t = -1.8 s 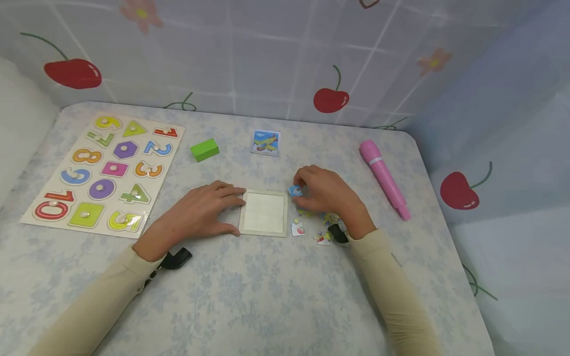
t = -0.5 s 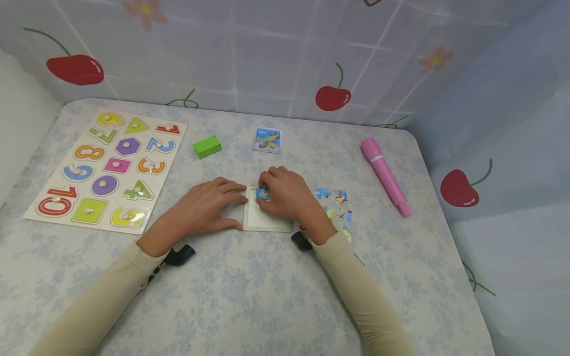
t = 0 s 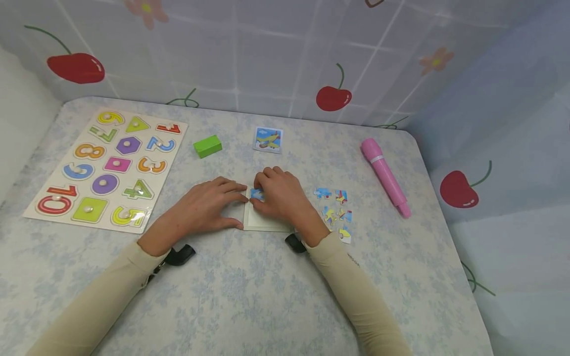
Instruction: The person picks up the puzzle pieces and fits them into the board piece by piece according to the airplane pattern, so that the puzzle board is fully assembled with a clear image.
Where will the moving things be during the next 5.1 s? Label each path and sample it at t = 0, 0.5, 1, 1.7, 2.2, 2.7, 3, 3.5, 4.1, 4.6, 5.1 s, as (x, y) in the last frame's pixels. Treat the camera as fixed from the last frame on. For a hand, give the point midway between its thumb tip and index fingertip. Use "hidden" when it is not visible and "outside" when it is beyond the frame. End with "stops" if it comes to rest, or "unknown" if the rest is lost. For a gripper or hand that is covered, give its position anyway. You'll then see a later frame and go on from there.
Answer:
blue sky edge puzzle piece: (322, 193) (322, 193) (322, 193) (322, 193) (322, 193) (322, 193) (324, 192) (323, 193) (314, 192) (302, 194) (288, 190)
right hand: (258, 194) (258, 197) (258, 199) (287, 187) (303, 188) (316, 191) (324, 193) (326, 194) (316, 195) (305, 196) (291, 192)

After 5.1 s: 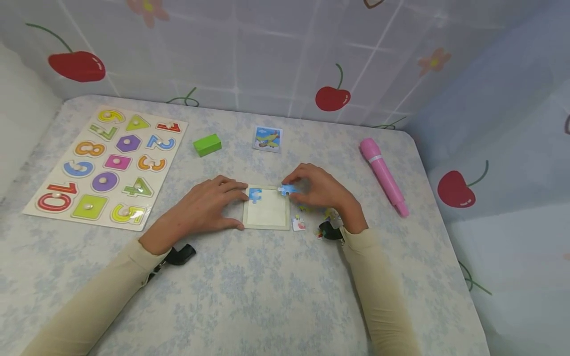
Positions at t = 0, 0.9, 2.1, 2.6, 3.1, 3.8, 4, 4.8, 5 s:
blue sky edge puzzle piece: (287, 189) (270, 194) stops
right hand: (291, 191) (271, 195) (275, 196) (295, 193) (311, 193) (328, 193) (333, 194) (342, 197) (342, 198)

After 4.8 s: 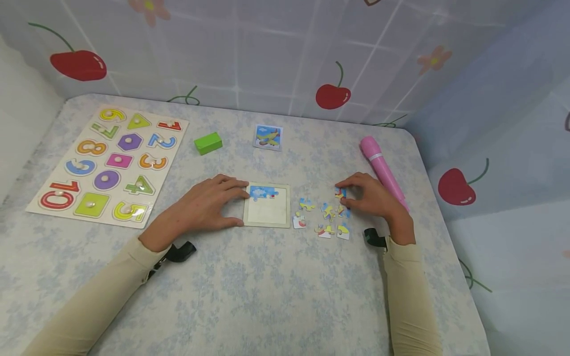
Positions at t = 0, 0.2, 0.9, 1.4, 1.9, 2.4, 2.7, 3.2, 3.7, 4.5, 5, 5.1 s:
blue puzzle piece with red airplane tail: (341, 193) (341, 193) (337, 189) (326, 188) (313, 184) (300, 187) (295, 189) (285, 192) (282, 193) stops
right hand: (342, 196) (342, 196) (339, 192) (328, 191) (316, 187) (302, 190) (296, 191) (287, 194) (284, 195) (282, 195) (283, 196) (287, 194)

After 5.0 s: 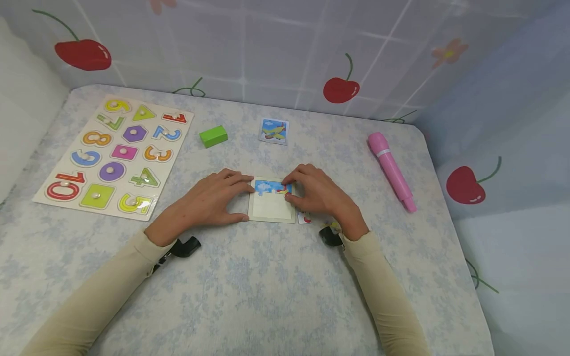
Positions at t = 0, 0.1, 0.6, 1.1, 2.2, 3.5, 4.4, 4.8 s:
blue and yellow wing puzzle piece: (311, 200) (311, 200) (311, 200) (311, 200) (309, 197) (277, 196) (262, 198) (261, 198)
right hand: (289, 191) (292, 189) (312, 188) (317, 197) (312, 201) (279, 196) (266, 201) (264, 200)

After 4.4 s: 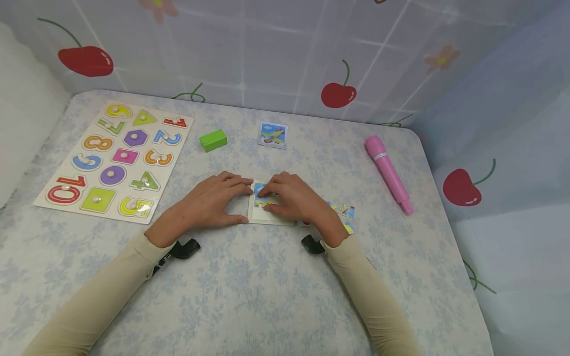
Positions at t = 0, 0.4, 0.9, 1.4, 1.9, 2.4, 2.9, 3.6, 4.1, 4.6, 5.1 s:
white corner puzzle piece with red patch: (304, 223) (304, 223) (304, 223) (304, 223) (304, 223) (304, 223) (303, 221) (301, 213) (291, 207) (280, 204) (275, 202)
right hand: (265, 203) (264, 203) (269, 200) (287, 201) (301, 208) (305, 218) (304, 222) (301, 215) (290, 209) (280, 204) (275, 204)

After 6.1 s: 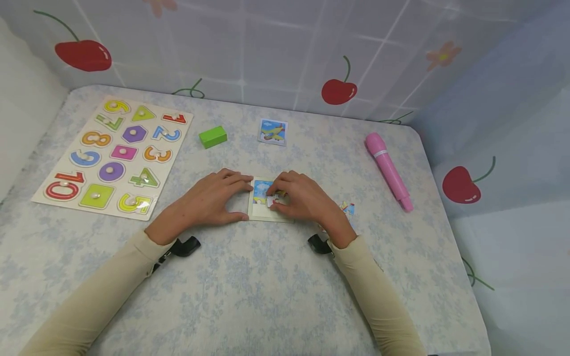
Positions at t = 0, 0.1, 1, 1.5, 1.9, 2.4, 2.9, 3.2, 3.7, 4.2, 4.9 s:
right hand: (273, 202) (273, 202) (274, 203) (274, 202) (274, 200) (272, 200) (271, 202) (268, 208) (265, 211) (267, 208) (273, 212)

